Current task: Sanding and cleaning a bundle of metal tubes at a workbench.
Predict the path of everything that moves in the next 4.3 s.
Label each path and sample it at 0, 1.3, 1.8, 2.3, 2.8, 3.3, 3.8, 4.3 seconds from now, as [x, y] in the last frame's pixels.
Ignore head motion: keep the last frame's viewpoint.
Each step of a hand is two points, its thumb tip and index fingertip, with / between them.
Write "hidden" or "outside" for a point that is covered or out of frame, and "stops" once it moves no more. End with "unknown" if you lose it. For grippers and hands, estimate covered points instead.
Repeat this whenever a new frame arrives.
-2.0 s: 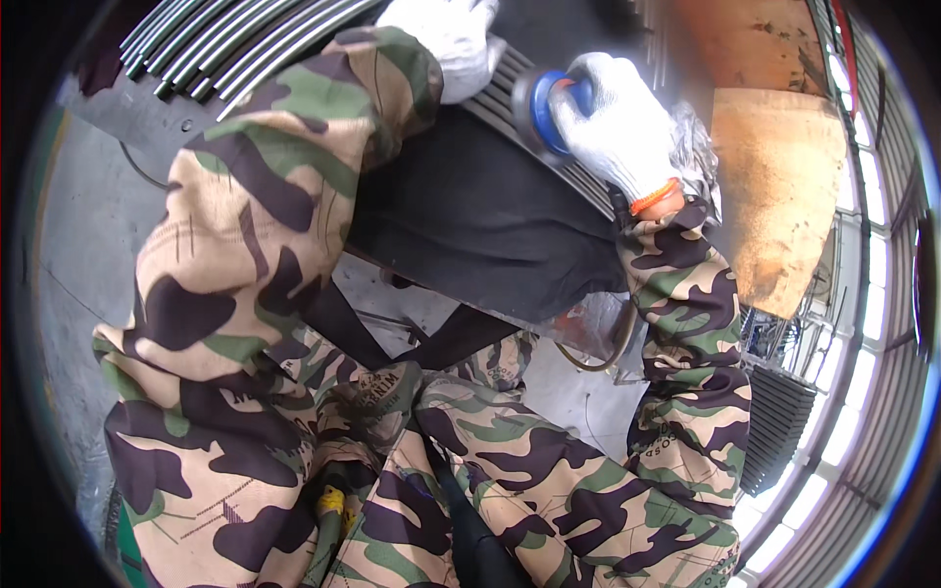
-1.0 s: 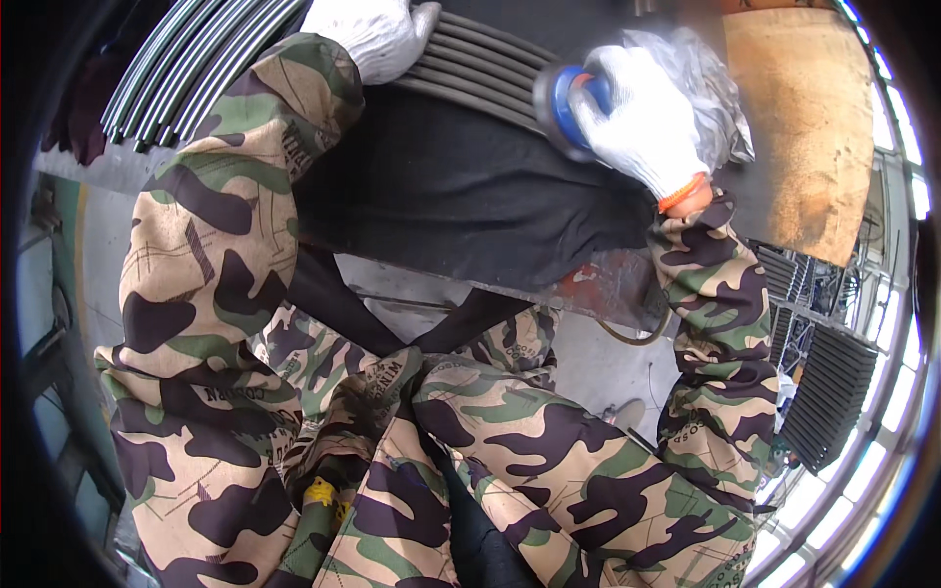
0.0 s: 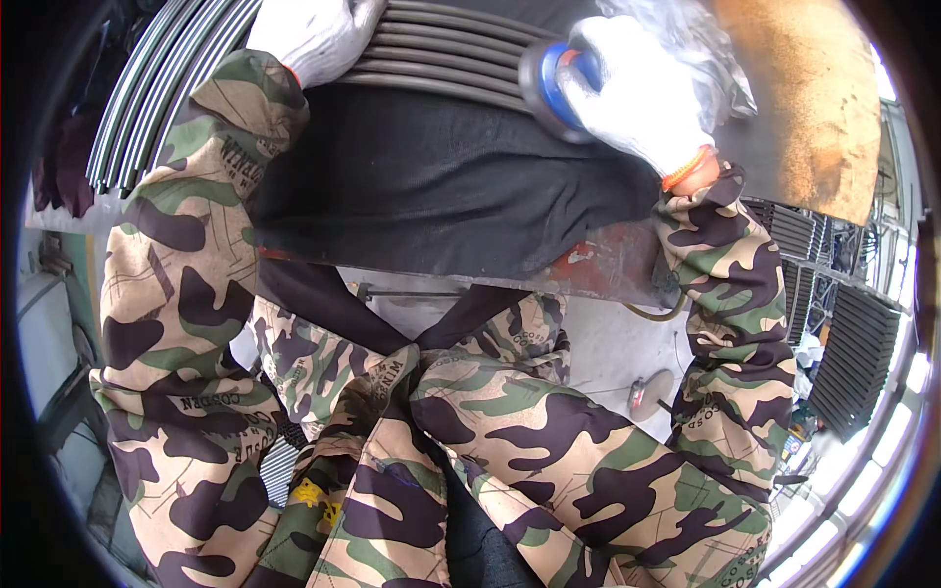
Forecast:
blue pneumatic orbital sander: [565, 88] [520, 63] [492, 67] [470, 47] [457, 62] [451, 44] [443, 63] [434, 57]
bundle of curved metal tubes: [441, 50] [434, 53] [421, 62] [424, 61] [413, 62] [413, 70] [407, 56] [402, 59]
left hand: outside outside [380, 27]/outside [390, 11]/outside [381, 17]/outside [377, 21]/outside outside [375, 11]/outside
right hand: [570, 62]/[578, 38] [528, 38]/[545, 13] [499, 41]/[512, 13] [474, 19]/outside [462, 35]/[478, 6] [453, 9]/outside [448, 29]/[463, 1] [443, 19]/outside

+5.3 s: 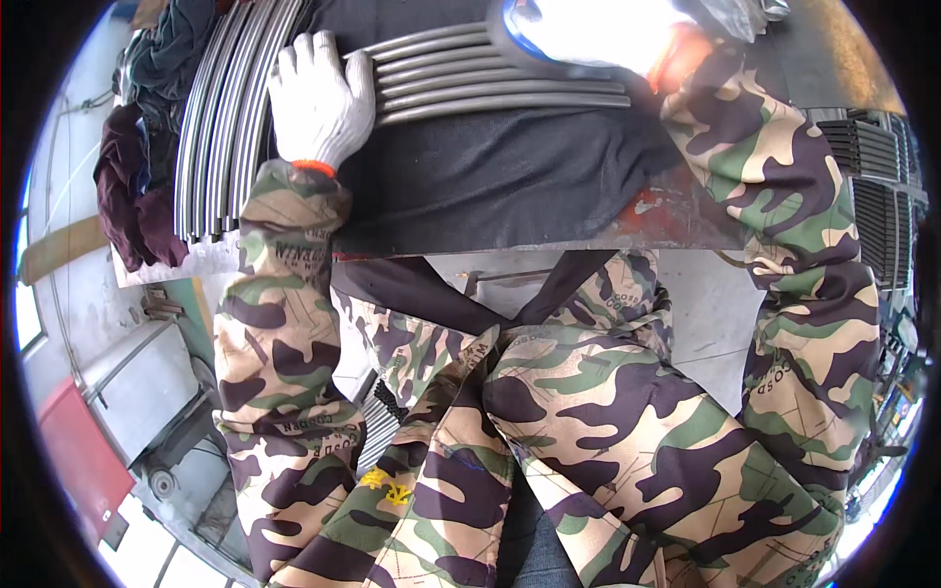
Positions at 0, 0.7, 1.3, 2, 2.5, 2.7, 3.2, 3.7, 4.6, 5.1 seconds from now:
blue pneumatic orbital sander: [522, 24] [545, 48] [546, 41] [536, 48] [531, 43] [532, 34] [490, 34] [451, 50] [415, 56] [415, 56]
bundle of curved metal tubes: [456, 71] [451, 58] [444, 61] [441, 65] [438, 66] [439, 70] [429, 64] [411, 67] [401, 75] [405, 84]
left hand: [347, 62]/[342, 46] [332, 55]/[328, 42] [325, 66]/[326, 48] [335, 67]/[331, 47] [344, 64]/[335, 42] [357, 70]/[341, 40] [367, 56]/[342, 24] [366, 55]/[339, 20] [364, 55]/[331, 28] [368, 77]/[332, 42]
right hand: outside [549, 20]/outside [552, 15]/outside [541, 21]/outside [535, 14]/outside [532, 12]/outside [488, 17]/outside [446, 26]/outside [407, 32]/[415, 5] [399, 32]/[404, 5]

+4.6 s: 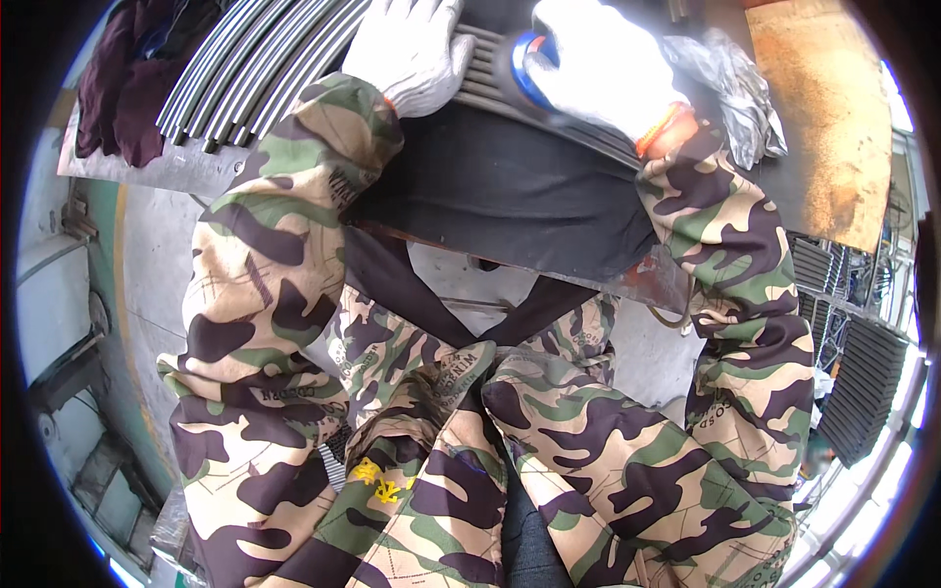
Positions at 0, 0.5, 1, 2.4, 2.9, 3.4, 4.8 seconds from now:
blue pneumatic orbital sander: [531, 68] [535, 69] [521, 78] [529, 78] [553, 77] [584, 100] [626, 126]
bundle of curved metal tubes: [488, 72] [492, 83] [479, 71] [485, 80] [494, 97] [506, 84] [507, 96]
left hand: [470, 35]/outside [465, 57]/[452, 5] [453, 42]/[453, 1] [469, 36]/outside [455, 52]/[444, 6] [445, 19]/outside [418, 32]/[425, 13]
right hand: [542, 45]/[559, 28] [539, 41]/[556, 23] [530, 48]/[545, 30] [537, 50]/[556, 32] [564, 50]/[582, 34] [597, 75]/[610, 62] [639, 112]/[653, 100]

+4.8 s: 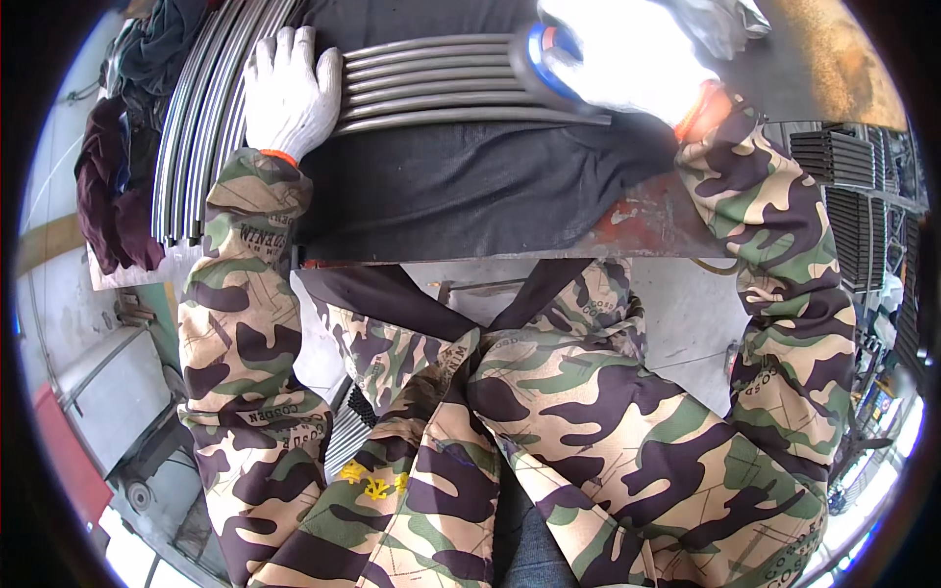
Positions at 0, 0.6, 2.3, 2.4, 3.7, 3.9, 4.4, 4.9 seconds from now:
blue pneumatic orbital sander: [550, 62] [546, 76] [451, 89] [445, 89] [382, 66] [390, 86] [384, 69] [410, 67]
bundle of curved metal tubes: [438, 79] [442, 83] [408, 80] [406, 81] [383, 95] [376, 75] [382, 93] [394, 90]
left hand: [323, 64]/[322, 44] [325, 65]/[323, 47] [347, 56]/[326, 31] [346, 55]/[326, 30] [339, 76]/[321, 38] [338, 43]/[318, 15] [339, 75]/[313, 39] [343, 66]/[326, 44]
right hand: [555, 40]/[569, 20] [546, 57]/[558, 32] [452, 64]/[442, 37] [443, 67]/[435, 41] [374, 33]/[386, 10] [379, 54]/[393, 29] [381, 38]/[390, 13] [411, 36]/[417, 14]

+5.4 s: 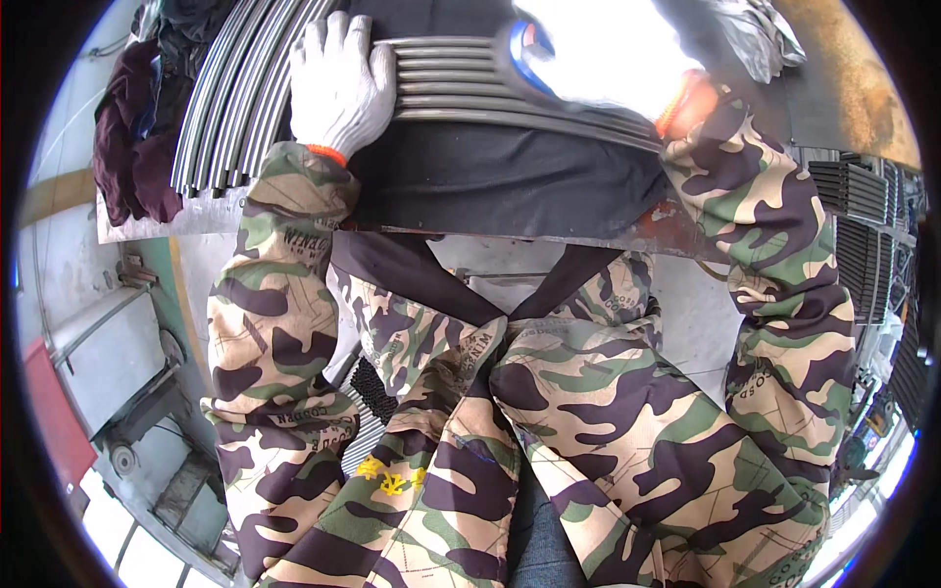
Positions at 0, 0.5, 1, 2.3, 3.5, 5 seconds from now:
blue pneumatic orbital sander: [526, 56] [577, 53] [608, 79] [587, 81] [474, 37] [762, 90]
bundle of curved metal tubes: [465, 79] [480, 75] [476, 79] [481, 85] [471, 95] [474, 106]
left hand: [380, 45]/[367, 15] [359, 40]/[358, 21] [356, 52]/[348, 33] [384, 43]/[368, 21] [404, 81]/[377, 32] [374, 158]/[340, 67]
right hand: [537, 29]/[549, 10] [579, 32]/[589, 15] [608, 60]/[617, 39] [595, 69]/[606, 51] [475, 6]/outside [655, 107]/[667, 55]

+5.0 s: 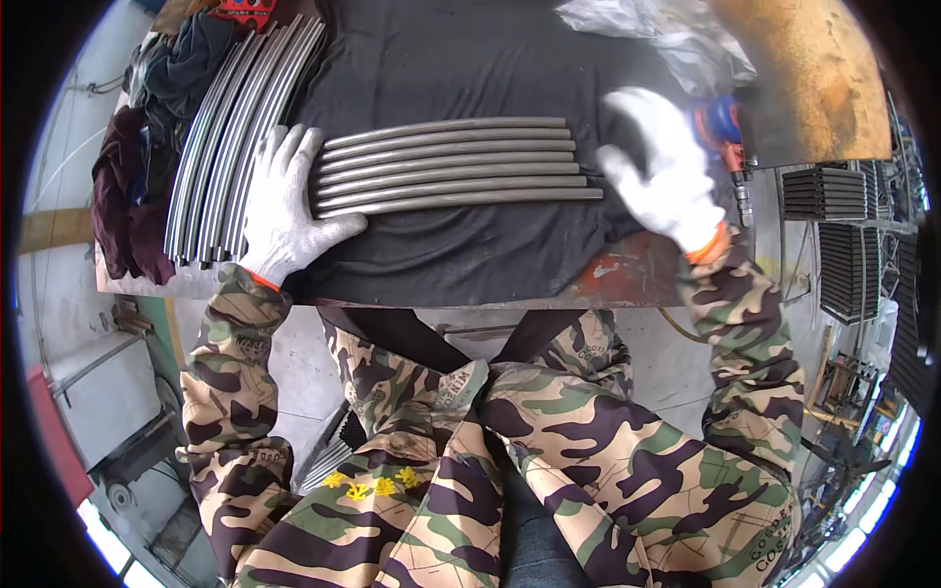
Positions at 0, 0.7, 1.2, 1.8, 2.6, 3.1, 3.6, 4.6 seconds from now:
left hand: [349, 217]/[313, 131] [375, 218]/[333, 134] [359, 205]/[321, 132] [351, 202]/[319, 131] [337, 182]/[310, 123] [351, 172]/[327, 121] [330, 183]/[319, 132] [349, 176]/[323, 121]
right hand: [607, 149]/[616, 96] [519, 180]/[526, 102] [675, 228]/[701, 183] [673, 225]/[666, 196] [337, 213]/[319, 131] [455, 177]/[474, 89] [488, 165]/[494, 90] [370, 228]/[356, 131]

